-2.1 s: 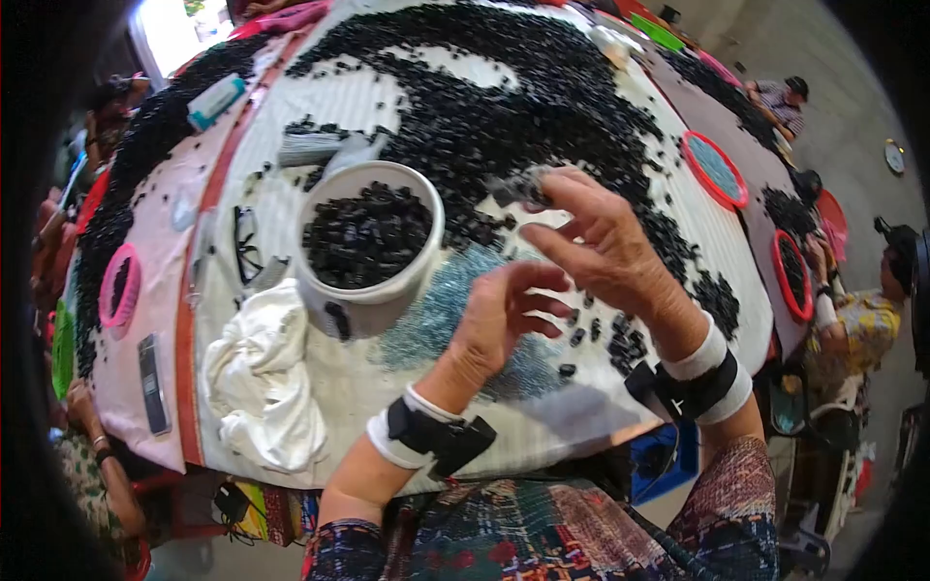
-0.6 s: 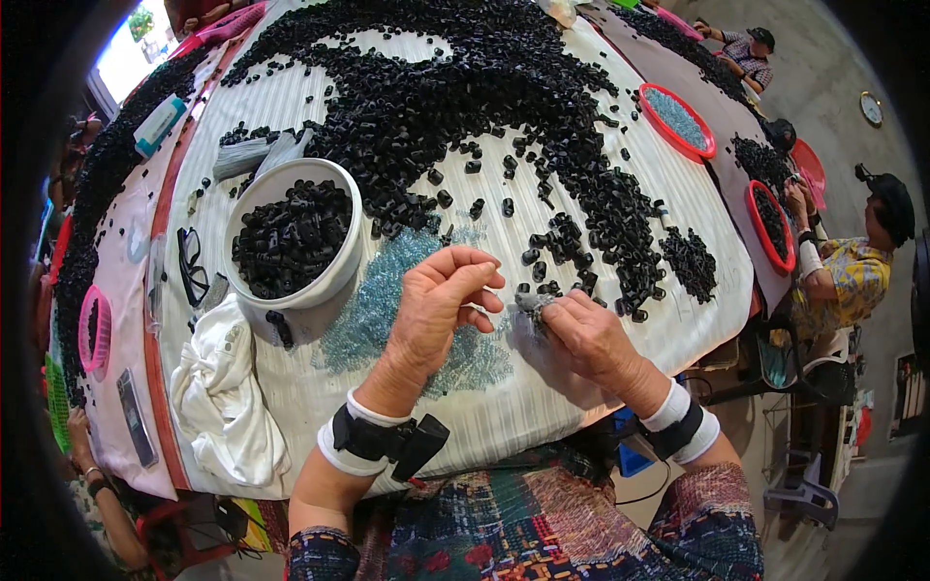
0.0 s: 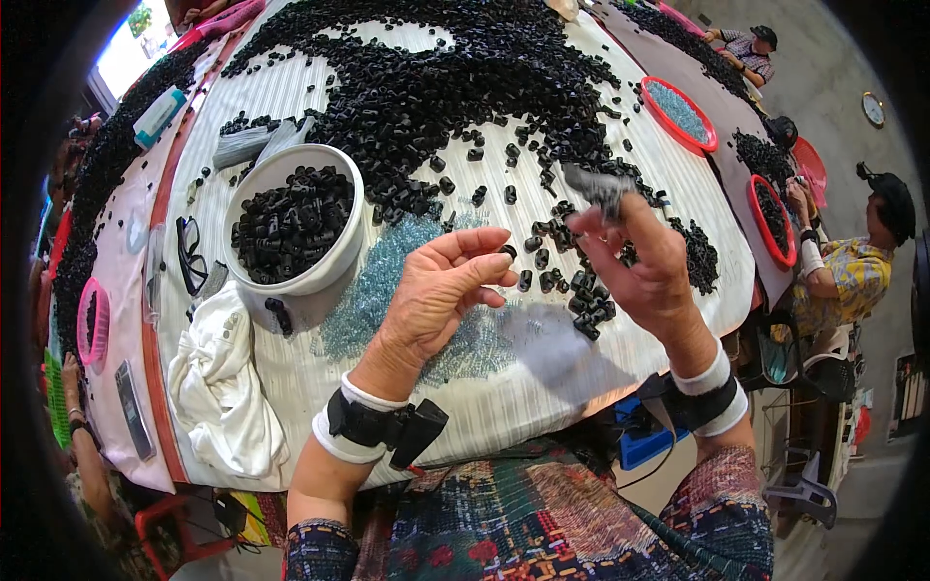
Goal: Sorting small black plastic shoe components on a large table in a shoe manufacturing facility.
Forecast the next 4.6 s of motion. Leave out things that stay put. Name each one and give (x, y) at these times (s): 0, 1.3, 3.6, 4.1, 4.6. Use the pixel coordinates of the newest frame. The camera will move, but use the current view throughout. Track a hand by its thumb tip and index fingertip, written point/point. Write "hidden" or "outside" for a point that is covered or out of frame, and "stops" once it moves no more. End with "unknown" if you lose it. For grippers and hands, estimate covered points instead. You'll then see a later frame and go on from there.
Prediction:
small black plastic cap: (507, 253) (526, 267) (526, 265) (510, 250) (514, 255)
left hand: (497, 256)/(502, 239) (523, 279)/(521, 264) (518, 274)/(519, 260) (506, 259)/(506, 248) (511, 264)/(511, 252)
right hand: (589, 236)/(588, 197) (553, 272)/(550, 253) (551, 279)/(546, 257) (601, 258)/(599, 233) (572, 291)/(570, 272)

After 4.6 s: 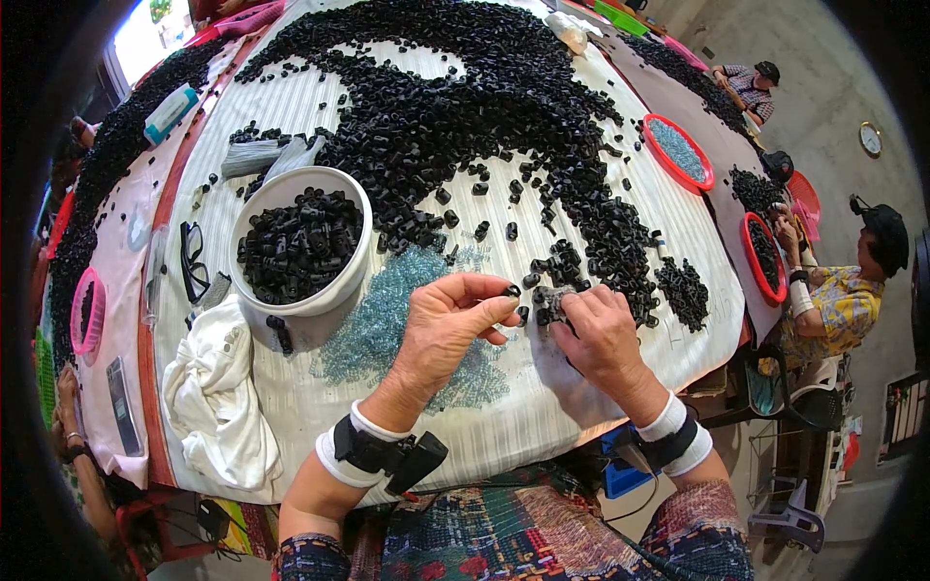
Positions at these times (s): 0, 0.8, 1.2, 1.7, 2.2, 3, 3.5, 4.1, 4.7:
small black plastic cap: (511, 292) (517, 296) (519, 296) (527, 303) (527, 301) (523, 306) (518, 308) (522, 313) (485, 255)
left hand: (508, 300)/(508, 288) (514, 304)/(513, 292) (516, 304)/(515, 292) (522, 314)/(523, 303) (520, 314)/(521, 301) (513, 312)/(517, 309) (508, 311)/(511, 310) (513, 311)/(517, 314) (481, 271)/(490, 265)
right hand: (564, 327)/(563, 308) (556, 332)/(551, 315) (562, 331)/(558, 319) (560, 305)/(561, 279) (542, 300)/(548, 288) (540, 323)/(540, 303) (510, 329)/(529, 307) (514, 329)/(535, 318) (590, 272)/(591, 240)

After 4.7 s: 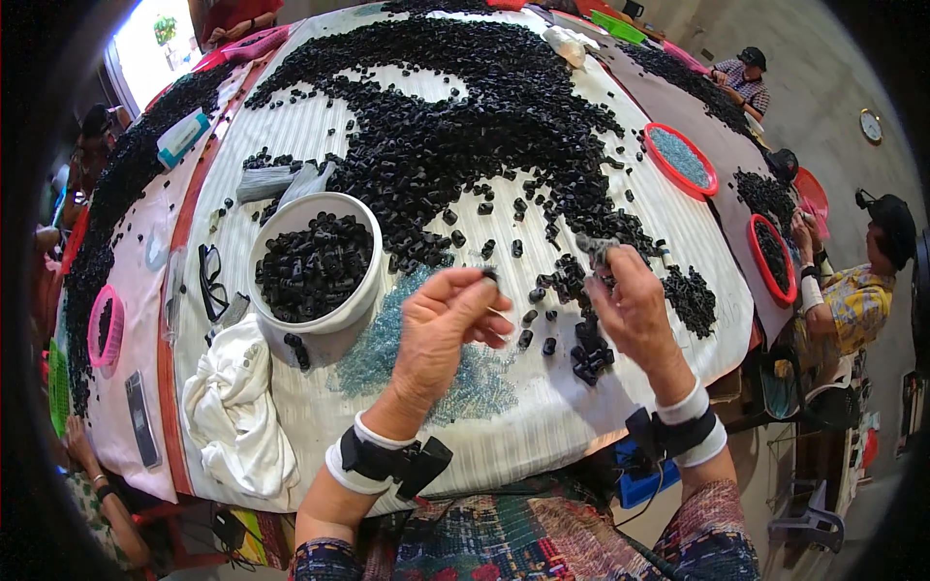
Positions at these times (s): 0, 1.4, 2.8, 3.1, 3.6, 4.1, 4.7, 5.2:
small black plastic cap: hidden hidden (491, 289) (496, 293) (508, 303) (515, 306) stops
left hand: (486, 289)/(495, 282) (406, 255)/(421, 258) (488, 295)/(490, 283) (492, 301)/(494, 286) (505, 311)/(504, 298) (513, 317)/(513, 304) stops
right hand: (593, 285)/(593, 254) (554, 303)/(540, 283) (557, 296)/(550, 284) (548, 296)/(541, 283) (538, 289)/(542, 266) (530, 301)/(529, 278) (538, 315)/(543, 304) (542, 315)/(544, 300)

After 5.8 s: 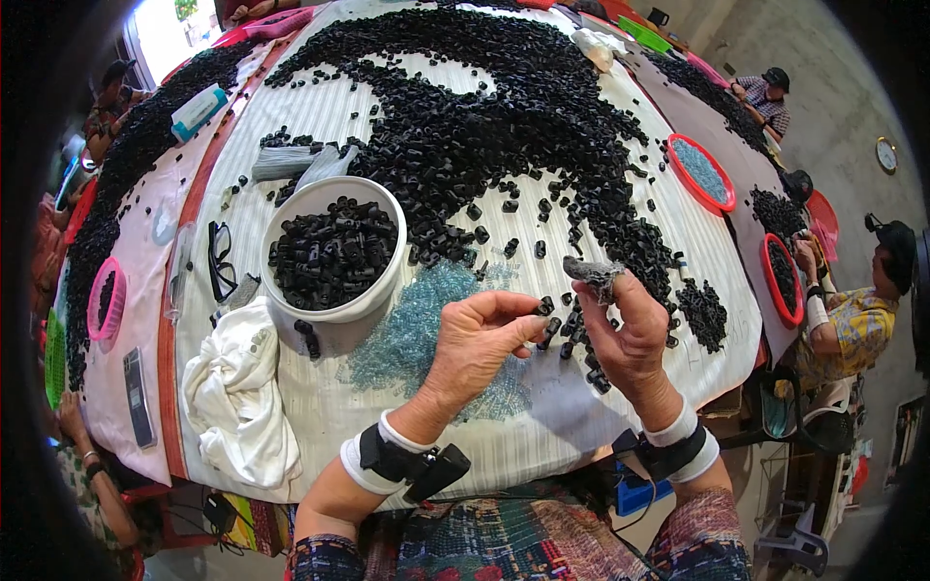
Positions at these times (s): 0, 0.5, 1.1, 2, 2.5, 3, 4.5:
left hand: (539, 323)/(538, 309) (532, 311)/(529, 300) (535, 314)/(531, 303) (538, 320)/(536, 308) (535, 320)/(536, 314) (530, 320)/(532, 317) (300, 227)/(349, 213)
right hand: (582, 301)/(581, 281) (594, 286)/(595, 277) (571, 291)/(568, 277) (552, 304)/(563, 295) (561, 324)/(560, 311) (523, 341)/(550, 313) (625, 285)/(629, 275)

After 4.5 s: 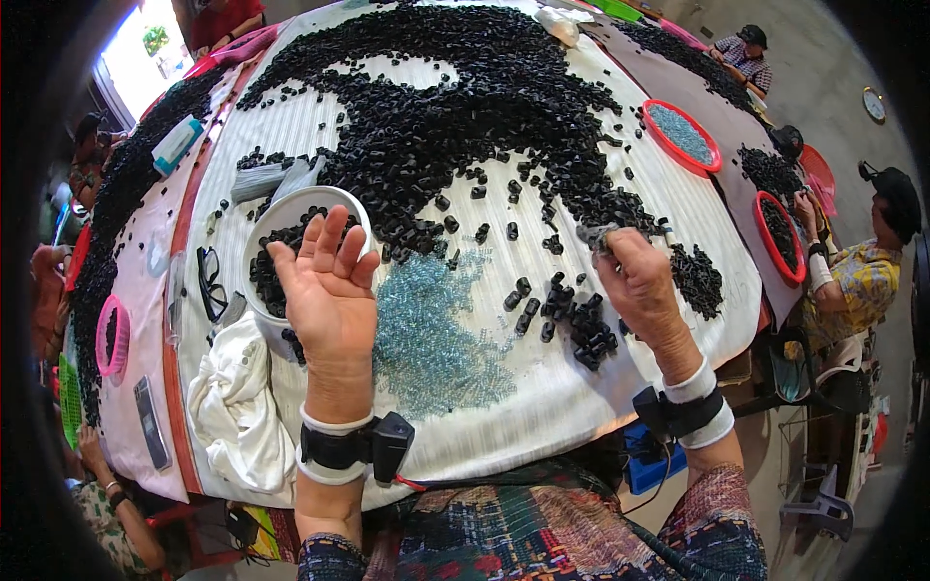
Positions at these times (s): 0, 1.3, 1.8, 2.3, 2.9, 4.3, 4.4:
small black plastic cap: hidden (476, 265) (479, 266) (502, 287) (520, 305) (513, 293) (513, 293)
left hand: (272, 243)/(315, 223) (466, 272)/(472, 262) (468, 274)/(474, 262) (496, 293)/(500, 282) (517, 318)/(516, 303) (511, 304)/(511, 288) (510, 304)/(511, 288)
right hand: (603, 259)/(605, 248) (563, 315)/(560, 304) (532, 336)/(527, 325) (556, 308)/(549, 288) (545, 308)/(535, 292) (610, 270)/(610, 261) (610, 273)/(612, 266)

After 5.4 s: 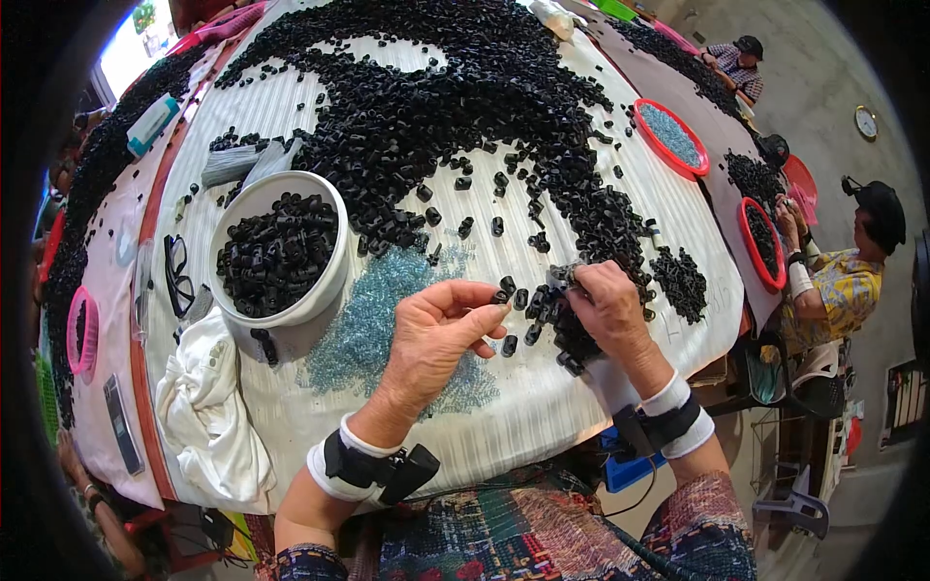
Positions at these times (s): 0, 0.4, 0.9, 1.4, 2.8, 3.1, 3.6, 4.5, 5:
small black plastic cap: (500, 298) (507, 301) (513, 301) (509, 304) (501, 311) (506, 308) (477, 264) hidden hidden
left hand: (498, 308)/(498, 295) (504, 313)/(503, 299) (505, 315)/(506, 300) (506, 318)/(507, 302) (493, 311)/(498, 312) (497, 308)/(503, 313) (472, 277)/(483, 273) (293, 220)/(321, 216) (381, 252)/(402, 250)
right hand: (574, 291)/(576, 277) (573, 290)/(572, 280) (531, 293)/(540, 278) (527, 299)/(539, 293) (498, 328)/(516, 307) (499, 323)/(521, 311) (515, 319)/(536, 278) (517, 300)/(506, 285) (515, 309)/(503, 296)

